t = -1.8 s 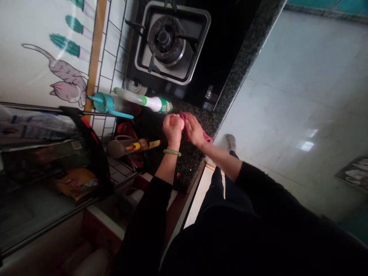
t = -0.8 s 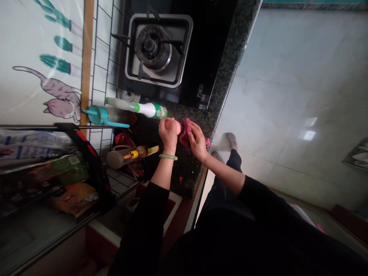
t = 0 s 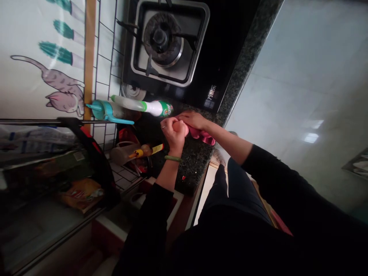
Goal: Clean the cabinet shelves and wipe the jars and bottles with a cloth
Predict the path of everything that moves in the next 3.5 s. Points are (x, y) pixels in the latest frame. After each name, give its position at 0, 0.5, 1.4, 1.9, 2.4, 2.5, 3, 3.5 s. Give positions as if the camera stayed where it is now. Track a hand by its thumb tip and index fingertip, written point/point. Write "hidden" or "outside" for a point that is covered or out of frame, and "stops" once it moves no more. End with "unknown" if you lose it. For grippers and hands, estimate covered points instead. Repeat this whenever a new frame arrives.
pink cloth: (200, 134) (193, 134) (192, 137) (192, 135) (193, 139) (194, 137) (193, 149) (192, 137)
glass jar with pink lid: (182, 129) (183, 130) (182, 129) (181, 132) (179, 136) (179, 137) (179, 138) (185, 137)
left hand: (179, 123)/(178, 123) (179, 123)/(178, 123) (181, 124)/(177, 123) (185, 128)/(178, 124) (182, 133)/(176, 132) (181, 133)/(177, 132) (180, 132)/(178, 132) (187, 134)/(182, 129)
right hand: (179, 119)/(176, 121) (185, 121)/(178, 120) (190, 127)/(183, 120) (186, 137)/(184, 125) (180, 122)/(178, 126) (179, 122)/(178, 127) (189, 152)/(186, 139) (192, 139)/(184, 129)

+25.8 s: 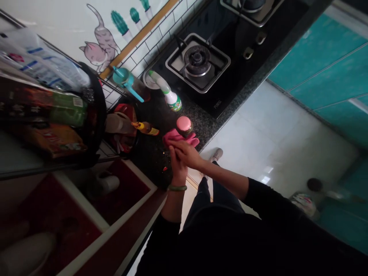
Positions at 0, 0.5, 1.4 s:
pink cloth: (179, 139) (184, 118) (186, 117)
glass jar with pink lid: (185, 126) (193, 131) (199, 122)
right hand: (176, 148)/(169, 144) (189, 137)/(191, 122) (190, 133)/(200, 109)

